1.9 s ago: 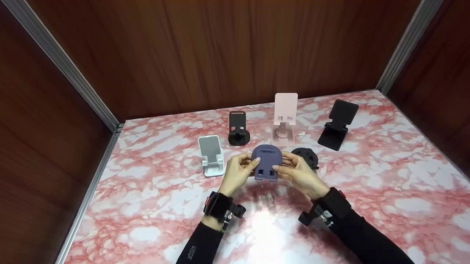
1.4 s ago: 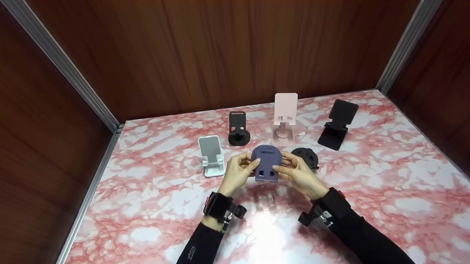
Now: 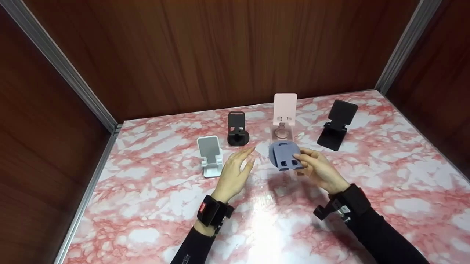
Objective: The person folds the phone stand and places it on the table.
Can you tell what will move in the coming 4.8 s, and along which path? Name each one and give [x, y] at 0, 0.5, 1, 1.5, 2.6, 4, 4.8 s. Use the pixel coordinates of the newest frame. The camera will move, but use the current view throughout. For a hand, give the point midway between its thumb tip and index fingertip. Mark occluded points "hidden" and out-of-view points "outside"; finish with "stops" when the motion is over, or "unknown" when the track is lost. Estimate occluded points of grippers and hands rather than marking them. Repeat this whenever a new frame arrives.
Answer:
purple round-base phone stand: [285, 156] [301, 155] [319, 152] [333, 155] [336, 161] stops
left hand: [257, 151] [250, 152] [240, 152] [235, 155] [235, 153] [246, 155] [267, 165]
right hand: [296, 151] [313, 151] [331, 149] [346, 152] [350, 154] [350, 148] [355, 127]

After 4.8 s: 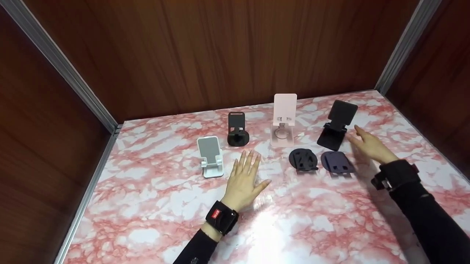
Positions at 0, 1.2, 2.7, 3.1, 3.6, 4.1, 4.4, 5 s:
black rectangular folding phone stand: [337, 125] [337, 125] [323, 125] [306, 134] [288, 146] [279, 148] [276, 148] [271, 145]
right hand: [355, 127] [351, 117] [342, 117] [324, 124] [304, 133] [296, 135] [292, 133] [280, 128]

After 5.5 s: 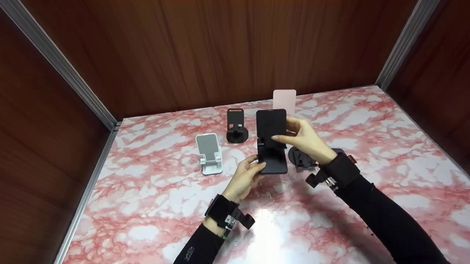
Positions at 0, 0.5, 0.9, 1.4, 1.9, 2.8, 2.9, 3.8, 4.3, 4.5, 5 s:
black rectangular folding phone stand: [272, 142] [273, 143] [273, 144] [274, 145] [274, 146] [271, 153] [272, 154] [269, 153] [265, 148] stops
left hand: [269, 157] [269, 157] [269, 158] [271, 159] [270, 158] [268, 157] [268, 157] [266, 152] [262, 149] stops
right hand: [275, 127] [276, 129] [277, 128] [279, 128] [280, 127] [277, 135] [277, 137] [277, 144] [277, 140] [282, 135] [282, 137]

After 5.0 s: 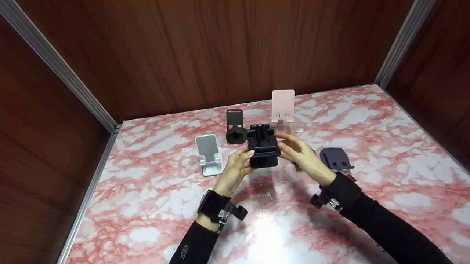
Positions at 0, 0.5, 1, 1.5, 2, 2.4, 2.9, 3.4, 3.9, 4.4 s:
black rectangular folding phone stand: [263, 146] [262, 146] [262, 146] [261, 146] [262, 147] [262, 147] [263, 147] [265, 148] [276, 140] [295, 130]
left hand: [259, 146] [257, 147] [257, 148] [257, 149] [257, 150] [258, 151] [258, 151] [259, 150] [255, 146] [249, 147]
right hand: [281, 137] [279, 140] [279, 141] [278, 143] [278, 144] [278, 145] [279, 145] [282, 147] [293, 140] [312, 130]

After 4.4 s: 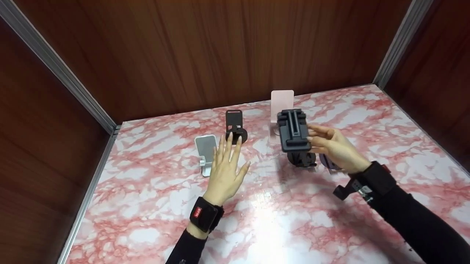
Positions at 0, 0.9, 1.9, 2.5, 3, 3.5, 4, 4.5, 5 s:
black rectangular folding phone stand: [294, 131] [325, 121] [327, 128] stops
left hand: [248, 148] [244, 151] [242, 153] [241, 155] [240, 155] [240, 155] [245, 152] [256, 150] [268, 155]
right hand: [311, 130] [340, 117] [338, 124] stops

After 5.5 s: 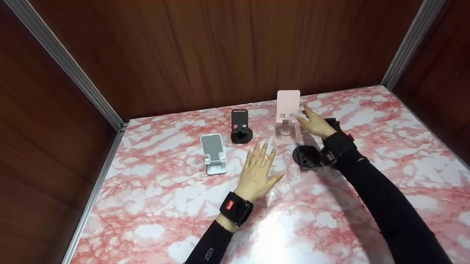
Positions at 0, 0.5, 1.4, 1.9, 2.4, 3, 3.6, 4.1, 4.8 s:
pink phone stand: [287, 117] [287, 118] [282, 117] [275, 128] [268, 136] [269, 138] [269, 135] [268, 139] [268, 144]
right hand: [305, 109] [299, 111] [297, 109] [289, 119] [284, 125] [282, 125] [284, 133] [282, 138] [280, 145]

